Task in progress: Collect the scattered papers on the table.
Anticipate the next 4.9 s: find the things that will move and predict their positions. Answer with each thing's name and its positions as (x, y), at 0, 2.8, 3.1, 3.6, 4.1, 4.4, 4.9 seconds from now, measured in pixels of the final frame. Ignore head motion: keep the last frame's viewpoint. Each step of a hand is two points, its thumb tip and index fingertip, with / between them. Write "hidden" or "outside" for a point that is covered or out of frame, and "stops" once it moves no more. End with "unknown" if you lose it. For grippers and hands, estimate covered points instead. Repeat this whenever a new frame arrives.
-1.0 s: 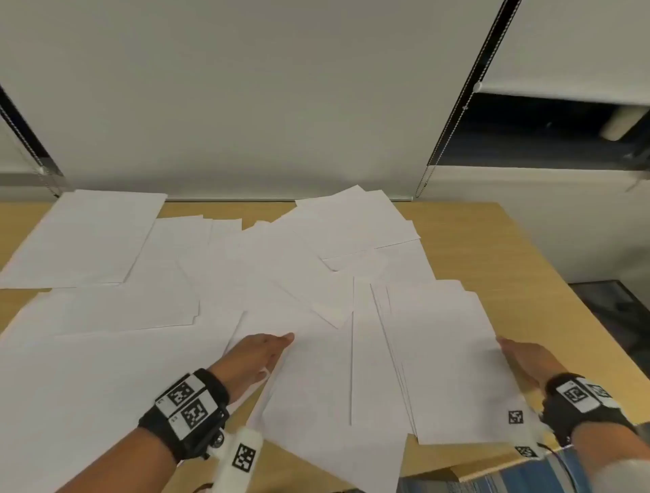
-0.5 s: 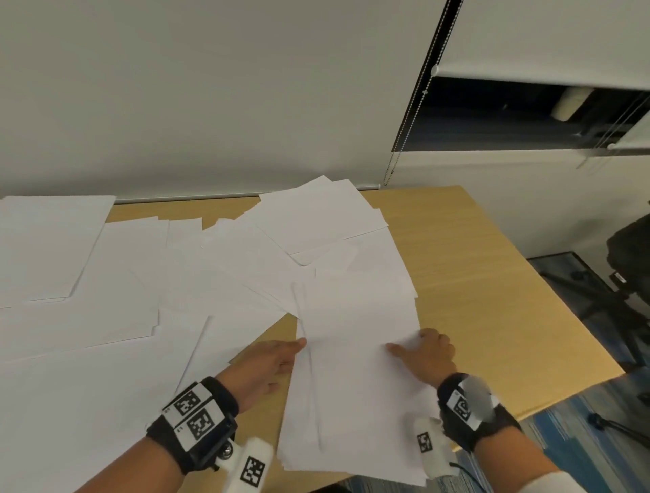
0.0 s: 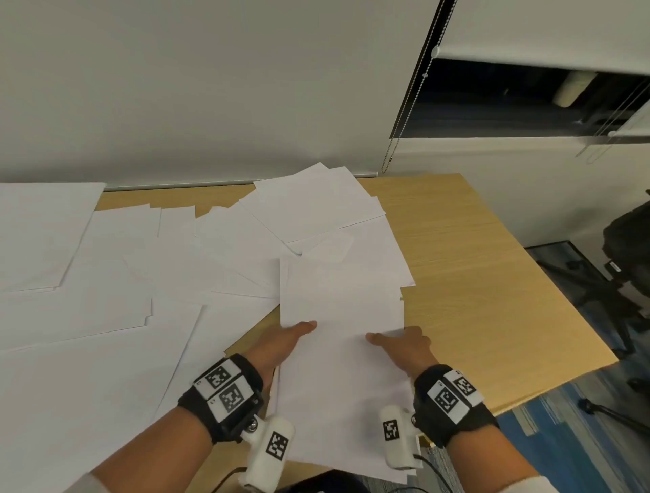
stack of white papers: (342, 366) hidden (120, 344) (123, 362) (120, 383) (131, 424) (132, 365)
fanned bunch of white sheets: (305, 211) hidden (245, 272) (242, 279) (198, 159) (124, 257) hidden

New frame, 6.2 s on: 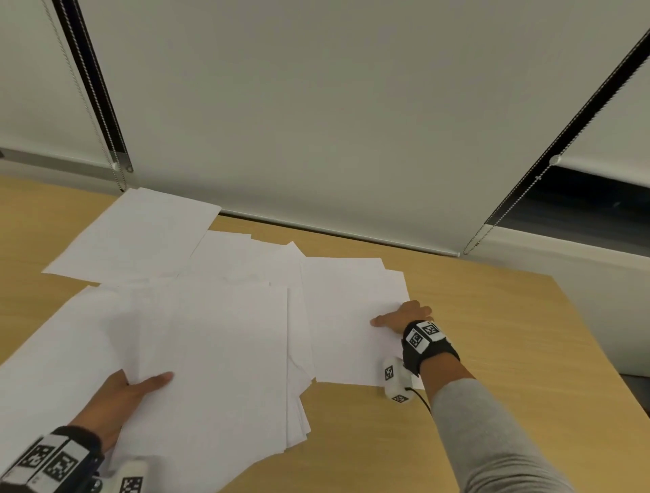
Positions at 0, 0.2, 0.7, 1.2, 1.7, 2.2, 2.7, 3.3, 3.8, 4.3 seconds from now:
stack of white papers: (213, 381) (213, 376) (214, 377) (216, 379) (213, 384) (210, 383) (171, 444) (209, 375) (206, 363) (85, 389)
few white sheets: (350, 317) (352, 317) (347, 314) (341, 316) (361, 293) (442, 144) (292, 339) hidden hidden hidden
white paper sheet: (306, 302) (306, 302) (306, 302) (306, 302) (306, 302) (306, 302) (306, 302) (306, 302) (306, 302) (293, 308)
left hand: (172, 376)/(170, 371) (173, 376)/(171, 370) (172, 377)/(169, 371) (173, 377)/(169, 372) (173, 381)/(168, 370) (163, 346)/(157, 354) (114, 332)/(156, 340) (171, 369)/(167, 359) (176, 367)/(171, 357) (39, 411)/(40, 407)
right hand: (372, 322)/(416, 310) (363, 324)/(411, 314) (376, 307)/(396, 297) (362, 316)/(369, 299) (383, 286)/(381, 267) (456, 138)/(457, 86) (330, 361)/(334, 325) (246, 349)/(286, 320) (245, 331)/(273, 307) (317, 306)/(346, 281)

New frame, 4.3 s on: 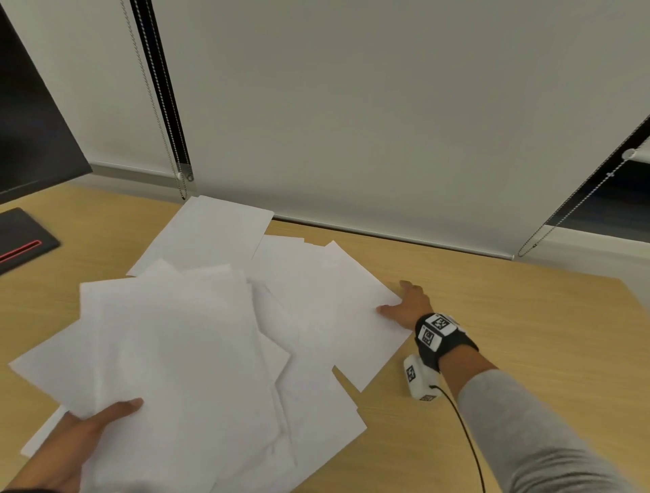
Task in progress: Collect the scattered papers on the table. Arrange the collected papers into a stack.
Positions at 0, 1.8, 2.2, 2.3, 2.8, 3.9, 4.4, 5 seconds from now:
stack of white papers: (173, 381) hidden hidden hidden hidden (188, 400) (254, 344) hidden
thin pile of white sheets: (208, 236) (208, 236) hidden hidden hidden (239, 279) stops

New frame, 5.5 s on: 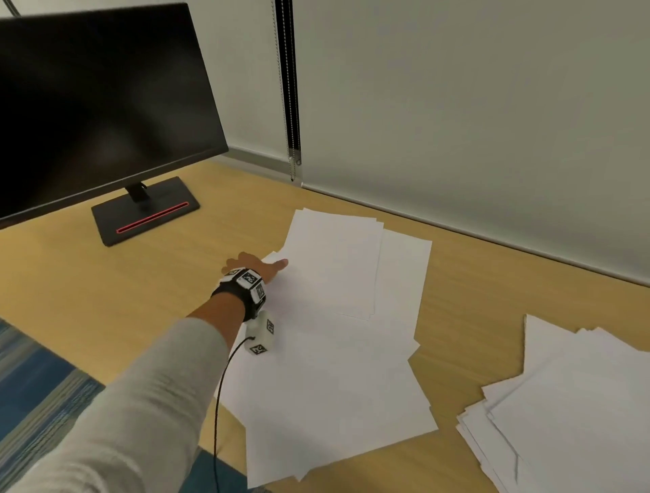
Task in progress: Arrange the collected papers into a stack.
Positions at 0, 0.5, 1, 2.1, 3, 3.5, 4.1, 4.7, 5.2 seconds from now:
stack of white papers: hidden hidden hidden (620, 458) outside (590, 484) hidden hidden hidden
thin pile of white sheets: (330, 262) hidden hidden (413, 138) (602, 372) (586, 461) hidden hidden hidden

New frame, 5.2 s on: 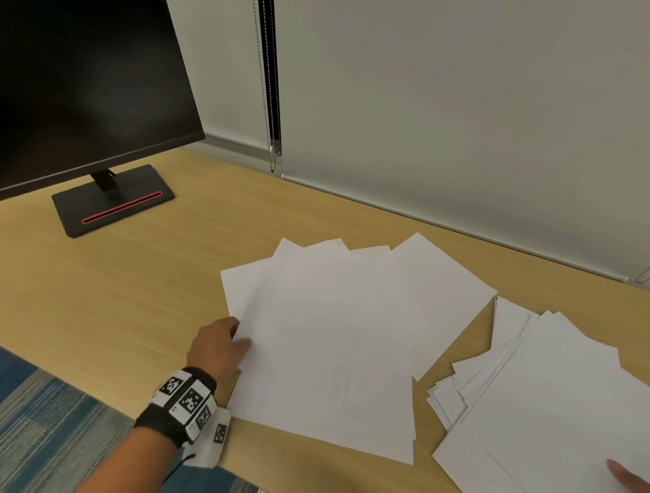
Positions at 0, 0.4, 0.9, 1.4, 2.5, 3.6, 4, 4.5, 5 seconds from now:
stack of white papers: hidden hidden hidden hidden hidden (564, 454) (560, 455) (509, 484) (491, 446)
loose bunch of white sheets: hidden hidden hidden hidden hidden (402, 357) (366, 260) (537, 193) hidden

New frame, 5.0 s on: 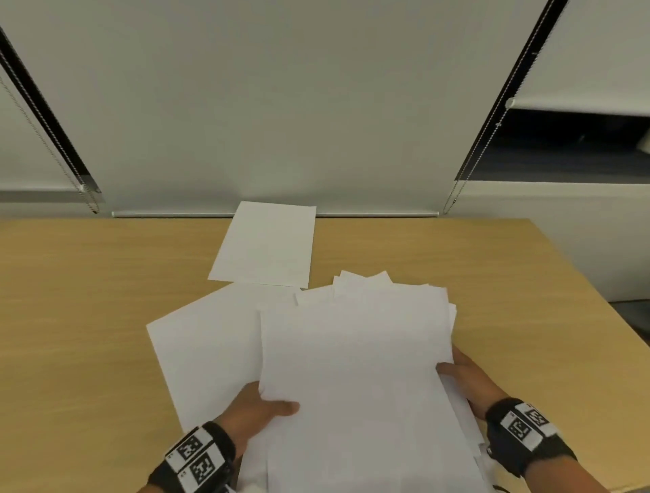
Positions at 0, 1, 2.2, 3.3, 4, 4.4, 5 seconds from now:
stack of white papers: (366, 391) (379, 394) (372, 384) (371, 348) (364, 387) (360, 397) (364, 404)
single white sheet: (208, 346) (208, 346) (230, 340) (271, 223) (265, 221) (324, 175) (372, 339)
single white sheet: (267, 244) (267, 244) (267, 244) (277, 247) (273, 230) (331, 186) (377, 350)
left hand: (313, 413)/(297, 389) (317, 369)/(293, 325) (220, 316)/(189, 285) (247, 233)/(234, 230) (251, 217)/(237, 214) (292, 125)/(307, 102) (339, 334)/(321, 317)
right hand: (431, 371)/(420, 344) (441, 347)/(432, 345) (408, 370)/(422, 360) (404, 375)/(419, 350) (414, 367)/(420, 353) (411, 364)/(418, 351) (421, 360)/(419, 351)

